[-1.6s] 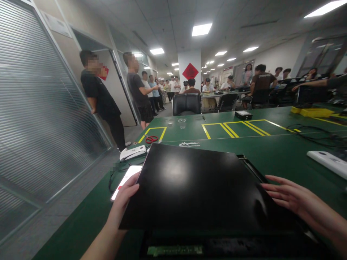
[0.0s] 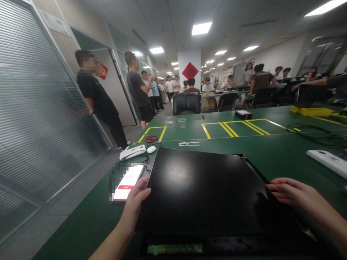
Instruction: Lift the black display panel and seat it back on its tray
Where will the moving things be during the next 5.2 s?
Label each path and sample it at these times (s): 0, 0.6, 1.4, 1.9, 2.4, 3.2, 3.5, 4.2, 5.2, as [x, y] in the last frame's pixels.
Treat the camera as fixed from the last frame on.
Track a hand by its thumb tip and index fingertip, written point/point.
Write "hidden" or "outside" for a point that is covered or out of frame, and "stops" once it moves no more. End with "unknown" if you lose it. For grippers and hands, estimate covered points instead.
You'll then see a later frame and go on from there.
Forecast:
left hand: [152, 187]/[155, 177] [155, 187]/[156, 177] [160, 184]/[163, 176] [161, 184]/[164, 175] [162, 192]/[162, 183] [163, 190]/[163, 182] [163, 191]/[163, 182] [162, 192]/[161, 182] [160, 192]/[162, 179]

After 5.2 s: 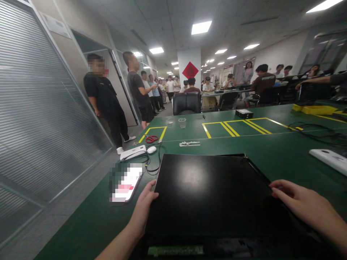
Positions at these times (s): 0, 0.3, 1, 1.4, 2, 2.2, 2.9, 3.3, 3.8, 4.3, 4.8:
left hand: [159, 193]/[161, 180] [161, 188]/[161, 179] [161, 190]/[160, 188] [161, 193]/[162, 193] [158, 196]/[160, 195] [157, 197]/[159, 194] [158, 211]/[160, 199] [160, 242]/[167, 225] [152, 199]/[153, 195] [152, 200]/[149, 209] [148, 199]/[146, 205]
right hand: [272, 187]/[270, 189] [271, 187]/[270, 189] [271, 187]/[269, 190] [272, 187]/[269, 190] [271, 188]/[269, 190] [270, 187]/[269, 190] [269, 188]/[268, 191] [269, 188]/[267, 191] [272, 186]/[269, 190] [275, 188]/[271, 188] [279, 193]/[269, 188]

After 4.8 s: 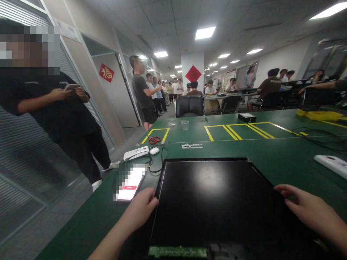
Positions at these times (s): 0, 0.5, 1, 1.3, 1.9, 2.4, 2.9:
left hand: [154, 198]/[153, 203] [161, 186]/[153, 192] [164, 185]/[156, 190] [167, 188]/[161, 179] [166, 185]/[167, 180] [167, 192]/[169, 182] [168, 191]/[170, 182]

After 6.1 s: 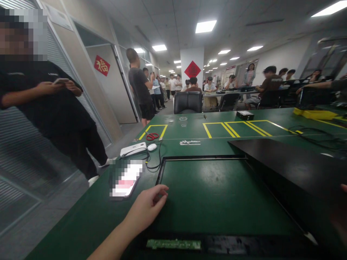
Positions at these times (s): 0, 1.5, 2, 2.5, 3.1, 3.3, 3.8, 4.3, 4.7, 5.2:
black display panel: hidden hidden hidden [222, 182] [202, 181] [201, 180] [204, 181] [209, 185] [211, 185] [213, 185]
left hand: [167, 196]/[170, 192] [166, 197]/[170, 195] [156, 181]/[155, 174] [155, 186]/[161, 174] [144, 177]/[148, 166] [146, 178]/[149, 166] [152, 180]/[153, 168] [160, 183]/[159, 170] [163, 184]/[162, 172] [164, 184]/[163, 172]

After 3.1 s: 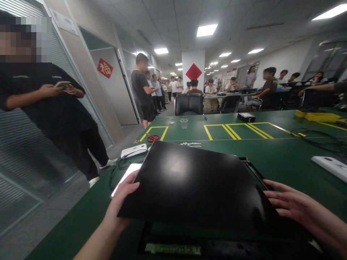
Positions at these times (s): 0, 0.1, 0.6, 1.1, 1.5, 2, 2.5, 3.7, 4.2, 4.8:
black display panel: [201, 183] [200, 183] [203, 184] [208, 188] [209, 188] [211, 188] [214, 188] [215, 189] [216, 190] [215, 192]
left hand: [142, 179]/[147, 168] [143, 180]/[147, 169] [149, 183]/[151, 170] [157, 185]/[157, 172] [161, 186]/[160, 175] [162, 186]/[161, 174] [164, 187]/[163, 175] [166, 190]/[164, 179] [165, 194]/[164, 183] [165, 183]/[164, 178]
right hand: [276, 190]/[263, 181] [277, 187]/[266, 180] [278, 185]/[273, 180] [281, 184]/[279, 183] [280, 183]/[280, 185] [282, 183]/[281, 186] unknown

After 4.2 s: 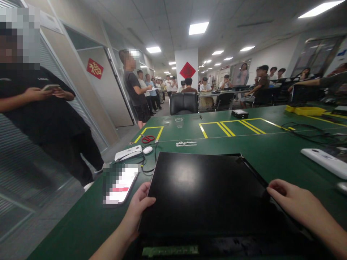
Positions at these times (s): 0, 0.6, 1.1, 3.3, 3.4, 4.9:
left hand: [157, 198]/[156, 187] [157, 186]/[157, 181] [157, 188]/[157, 179] [156, 199]/[158, 192] [156, 200]/[159, 192] [147, 249]/[166, 233]

